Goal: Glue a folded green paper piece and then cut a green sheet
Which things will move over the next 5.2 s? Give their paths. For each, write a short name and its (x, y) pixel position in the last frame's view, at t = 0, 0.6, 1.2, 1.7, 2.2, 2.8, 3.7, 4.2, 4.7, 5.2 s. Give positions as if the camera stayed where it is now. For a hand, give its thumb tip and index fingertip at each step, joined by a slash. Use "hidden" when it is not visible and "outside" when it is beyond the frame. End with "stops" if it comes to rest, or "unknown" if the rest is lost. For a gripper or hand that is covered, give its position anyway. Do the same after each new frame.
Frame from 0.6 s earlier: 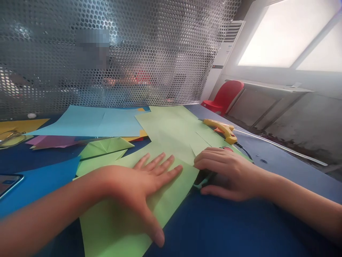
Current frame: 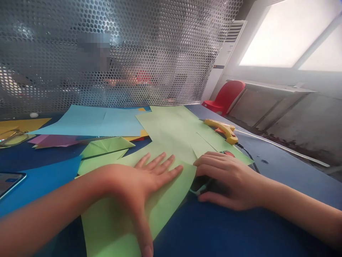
green and black utility knife: (202, 186) (199, 187) (196, 195) (193, 200) (191, 196) (184, 210) (172, 227) (172, 227) (166, 240) (163, 243)
left hand: outside/(179, 164) outside/(179, 164) (130, 256)/(177, 163) outside/(177, 162) (133, 246)/(177, 161) (128, 234)/(177, 161) (124, 239)/(177, 162) (119, 250)/(178, 164) stops
right hand: (199, 195)/(197, 181) (198, 198)/(193, 184) (192, 206)/(191, 191) (192, 215)/(188, 197) (186, 206)/(184, 192) (182, 222)/(175, 202) (169, 242)/(166, 216) (170, 242)/(166, 214) outside/(166, 229) outside/(165, 237)

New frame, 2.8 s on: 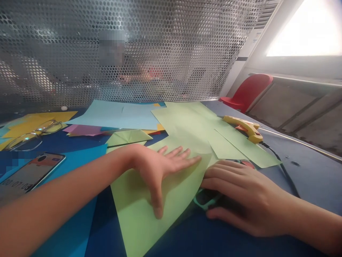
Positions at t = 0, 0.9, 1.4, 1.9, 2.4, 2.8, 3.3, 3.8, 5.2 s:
green and black utility knife: (208, 198) (199, 210) (198, 210) (195, 220) (192, 222) (192, 222) (190, 222) (191, 225) hidden
left hand: (154, 213)/(197, 155) (151, 217)/(196, 156) (148, 224)/(198, 158) (148, 224)/(197, 158) (148, 223)/(198, 158) (150, 225)/(198, 158) (150, 224)/(198, 158) (148, 220)/(197, 158) unknown
right hand: (208, 208)/(198, 191) (200, 220)/(191, 201) (200, 221)/(190, 200) (196, 231)/(190, 213) (194, 237)/(189, 219) (196, 239)/(192, 219) (191, 234)/(185, 212) (194, 239)/(184, 219) unknown

